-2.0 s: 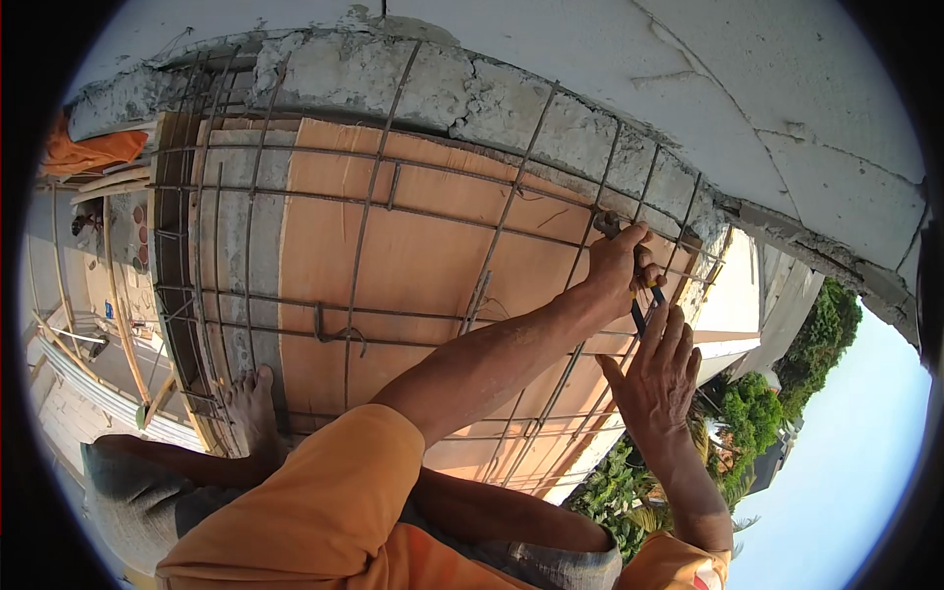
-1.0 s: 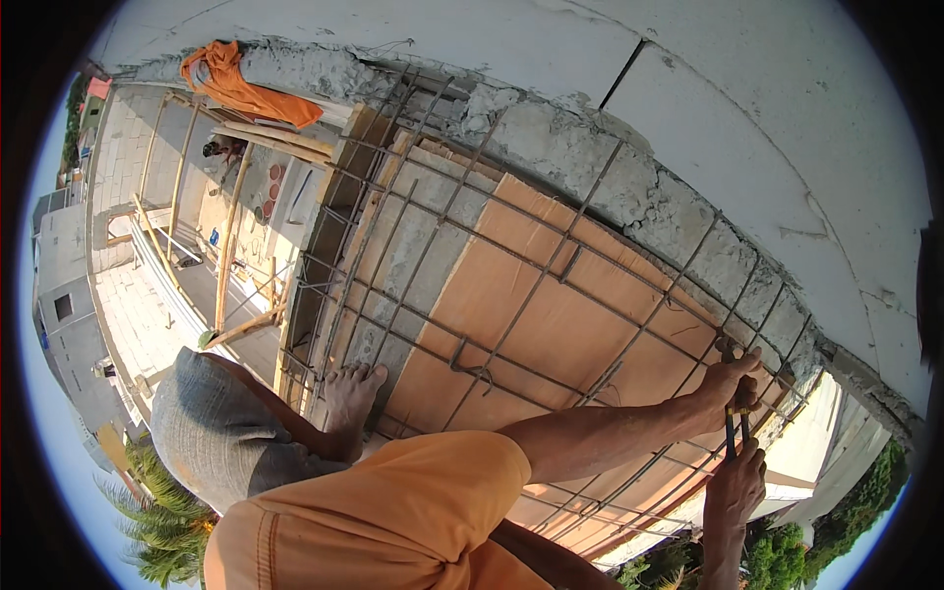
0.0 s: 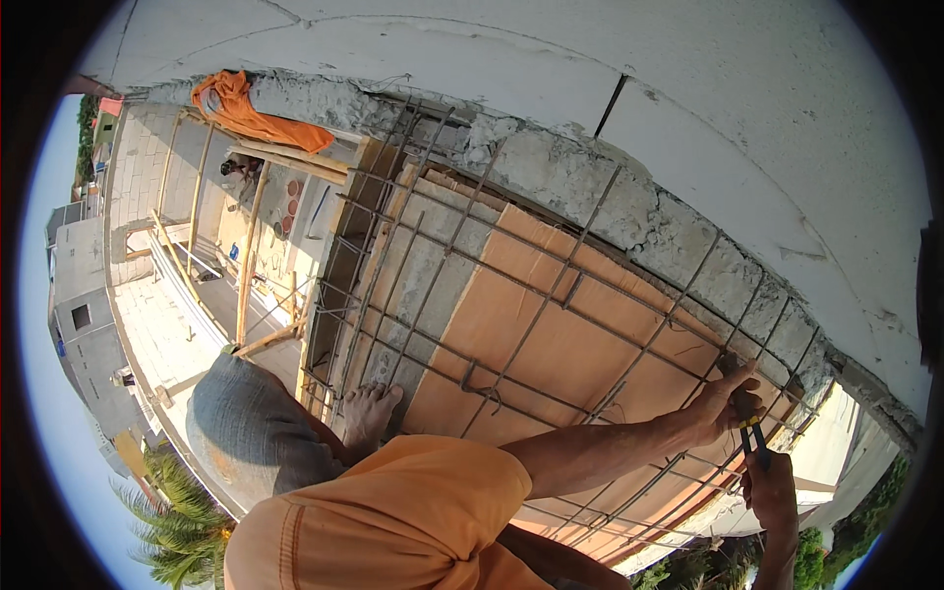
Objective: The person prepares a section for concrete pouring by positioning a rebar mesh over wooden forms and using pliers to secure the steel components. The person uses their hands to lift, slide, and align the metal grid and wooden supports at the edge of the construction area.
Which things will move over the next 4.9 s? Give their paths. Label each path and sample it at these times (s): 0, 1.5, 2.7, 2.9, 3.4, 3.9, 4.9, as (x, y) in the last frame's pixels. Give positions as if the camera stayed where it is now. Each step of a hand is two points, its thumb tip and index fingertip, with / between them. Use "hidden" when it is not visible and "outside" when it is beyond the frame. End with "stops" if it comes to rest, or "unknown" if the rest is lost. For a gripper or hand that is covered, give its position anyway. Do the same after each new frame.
blue-handled pliers: (745, 413) (746, 409) (744, 402) (744, 413) (743, 422) (646, 420) (627, 386)
tangle of thin tie wire: hidden hidden (720, 351) (725, 353) (745, 356) (650, 354) (297, 204)
left hand: (753, 351)/(756, 378) (749, 332)/(750, 362) (748, 340)/(756, 359) (750, 343)/(752, 362) (755, 368)/(751, 389) (661, 366)/(647, 379) (302, 205)/(321, 205)
right hand: (751, 453)/(747, 467) (758, 447)/(755, 459) (761, 450)/(764, 459) (757, 448)/(748, 465) (728, 480)/(722, 457) (616, 469)/(623, 439) (596, 429)/(620, 407)

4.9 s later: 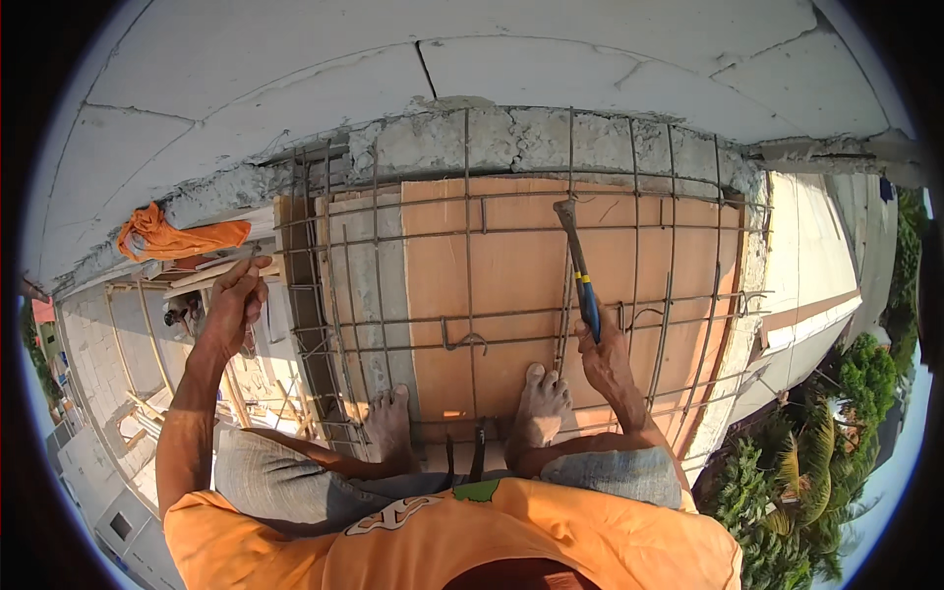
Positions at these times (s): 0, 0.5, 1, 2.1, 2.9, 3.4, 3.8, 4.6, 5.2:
blue-handled pliers: (578, 265) (569, 292) (577, 293) stops
tangle of thin tie wire: (251, 268) (194, 303) hidden (184, 239) (524, 178) (510, 202) (112, 175) (84, 287) (77, 300)
left hand: (256, 262)/(270, 258) (193, 301)/(206, 290) (411, 396)/(399, 385) (195, 248)/(209, 245) (534, 206)/(529, 203) (529, 209)/(539, 253) (156, 146)/(204, 128) (128, 255)/(162, 218) (127, 263)/(160, 235)
right hand: (580, 320)/(590, 293) (574, 340)/(604, 302) (580, 327)/(597, 288) (687, 373)/(717, 375) (725, 435)/(731, 428) (523, 383)/(529, 356) (560, 385)/(570, 368) (628, 412)/(634, 406) (655, 432)/(655, 431)

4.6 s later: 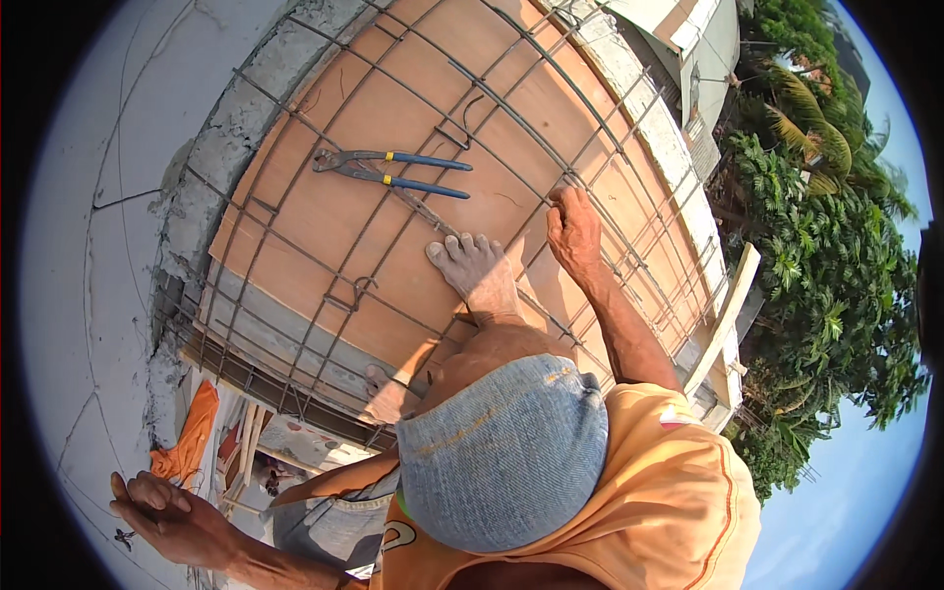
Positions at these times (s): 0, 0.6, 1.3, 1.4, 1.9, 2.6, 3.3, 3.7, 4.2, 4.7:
tangle of thin tie wire: (125, 538) (129, 548) (130, 550) (133, 552) (136, 554) (136, 551) (133, 560) (131, 563) hidden hidden
left hand: (120, 499)/(116, 463) (126, 503)/(122, 471) (128, 503)/(124, 473) (129, 506)/(125, 477) (130, 510)/(125, 480) (127, 504)/(125, 479) (128, 519)/(126, 488) (128, 527)/(122, 489) (144, 582)/(121, 542) (153, 589)/(126, 553)
right hand: (561, 203)/(560, 193) (620, 193)/(619, 192) (591, 209)/(585, 192) (588, 207)/(584, 193) (589, 206)/(591, 202) (615, 195)/(619, 198) (566, 204)/(572, 206) (583, 203)/(582, 198) (345, 236)/(346, 233) (356, 72)/(371, 64)

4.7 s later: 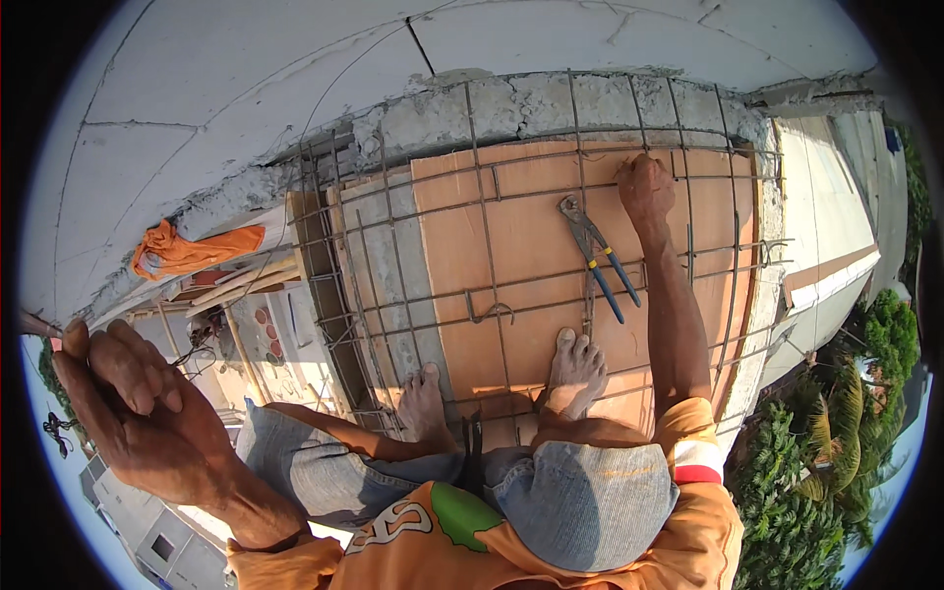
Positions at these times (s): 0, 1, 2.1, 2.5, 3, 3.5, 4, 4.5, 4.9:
tangle of thin tie wire: hidden (190, 488) (226, 415) (217, 374) (229, 363) (227, 366) (225, 335) (162, 422) (111, 400)
left hand: (73, 368)/(83, 303) (143, 492)/(143, 473) (303, 436)/(311, 405) (442, 511)/(438, 519) (456, 503)/(443, 507) (460, 503)/(437, 511) (425, 496)/(428, 507) (424, 486)/(429, 504) (429, 487)/(437, 501)
right hand: (627, 162)/(638, 166) (596, 139)/(597, 145) (261, 358)/(270, 350) (242, 306)/(249, 288) (257, 291)/(253, 273) (253, 289)/(244, 277) (251, 247)/(244, 235) (159, 368)/(153, 340) (104, 361)/(105, 317)

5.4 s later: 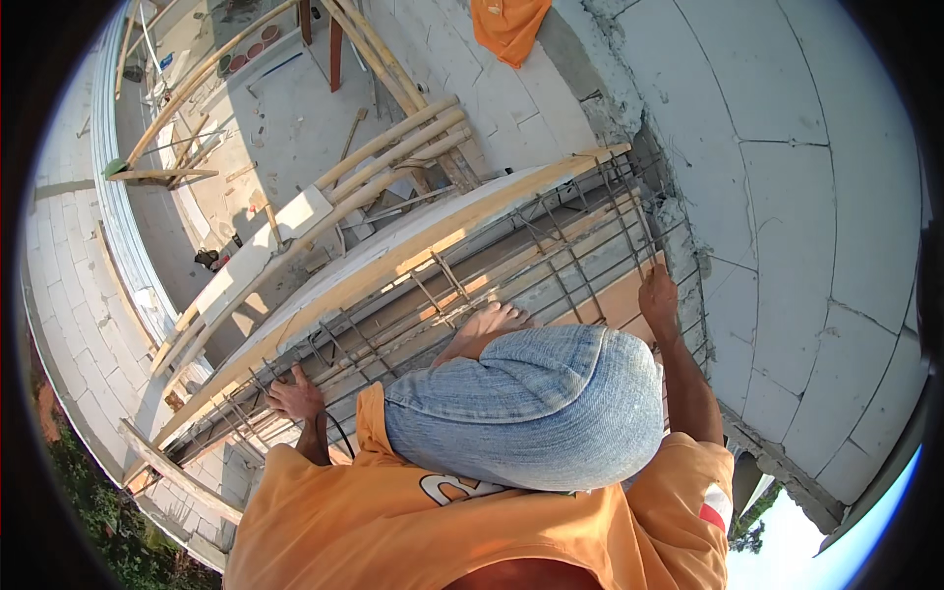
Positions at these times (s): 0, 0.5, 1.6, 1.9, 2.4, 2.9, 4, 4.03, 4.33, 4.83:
tangle of thin tie wire: (649, 236) (657, 267) (623, 265) stops
left hand: (296, 361)/(284, 378) (289, 359)/(276, 377) (564, 177)/(555, 165) (540, 171)/(529, 158) (549, 173)/(535, 173) (551, 172)/(534, 168) (544, 169)/(530, 168) (543, 169)/(529, 167) (545, 170)/(530, 168) (562, 175)/(549, 172)
right hand: (649, 273)/(652, 274) (648, 286)/(646, 290) (633, 366)/(646, 357) (632, 358)/(653, 355) stops

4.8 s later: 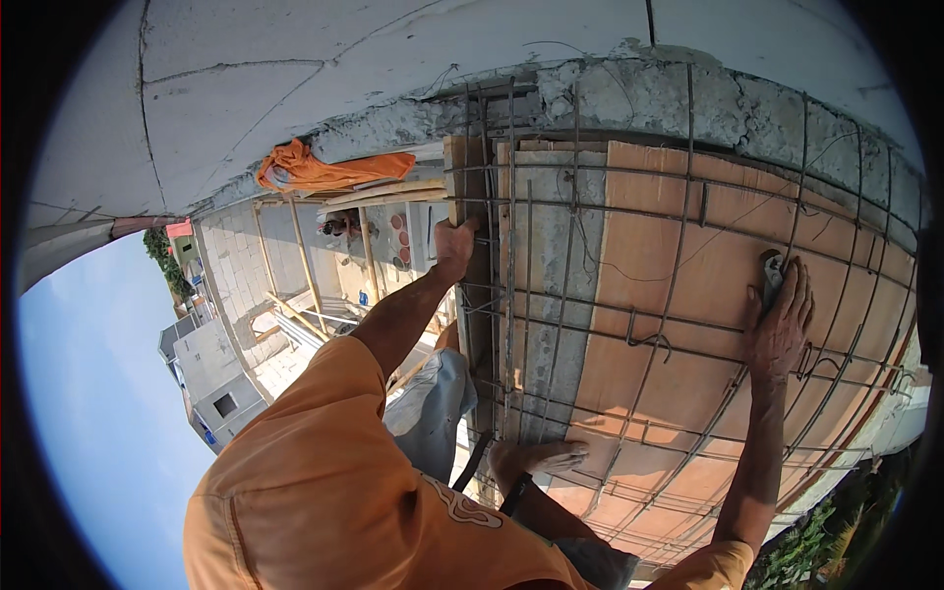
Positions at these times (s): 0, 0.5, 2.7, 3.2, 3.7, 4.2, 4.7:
left hand: (478, 217)/(473, 226) (482, 216)/(477, 222) (477, 195)/(486, 141) (483, 192)/(496, 145) (491, 172)/(496, 145) (491, 160)/(487, 146) (493, 158)/(481, 148)
right hand: (760, 285)/(797, 260) (761, 288)/(802, 259) (487, 337)/(510, 328) (461, 308)/(484, 293) (464, 308)/(486, 296) (456, 307)/(483, 295) (465, 322)/(500, 309)

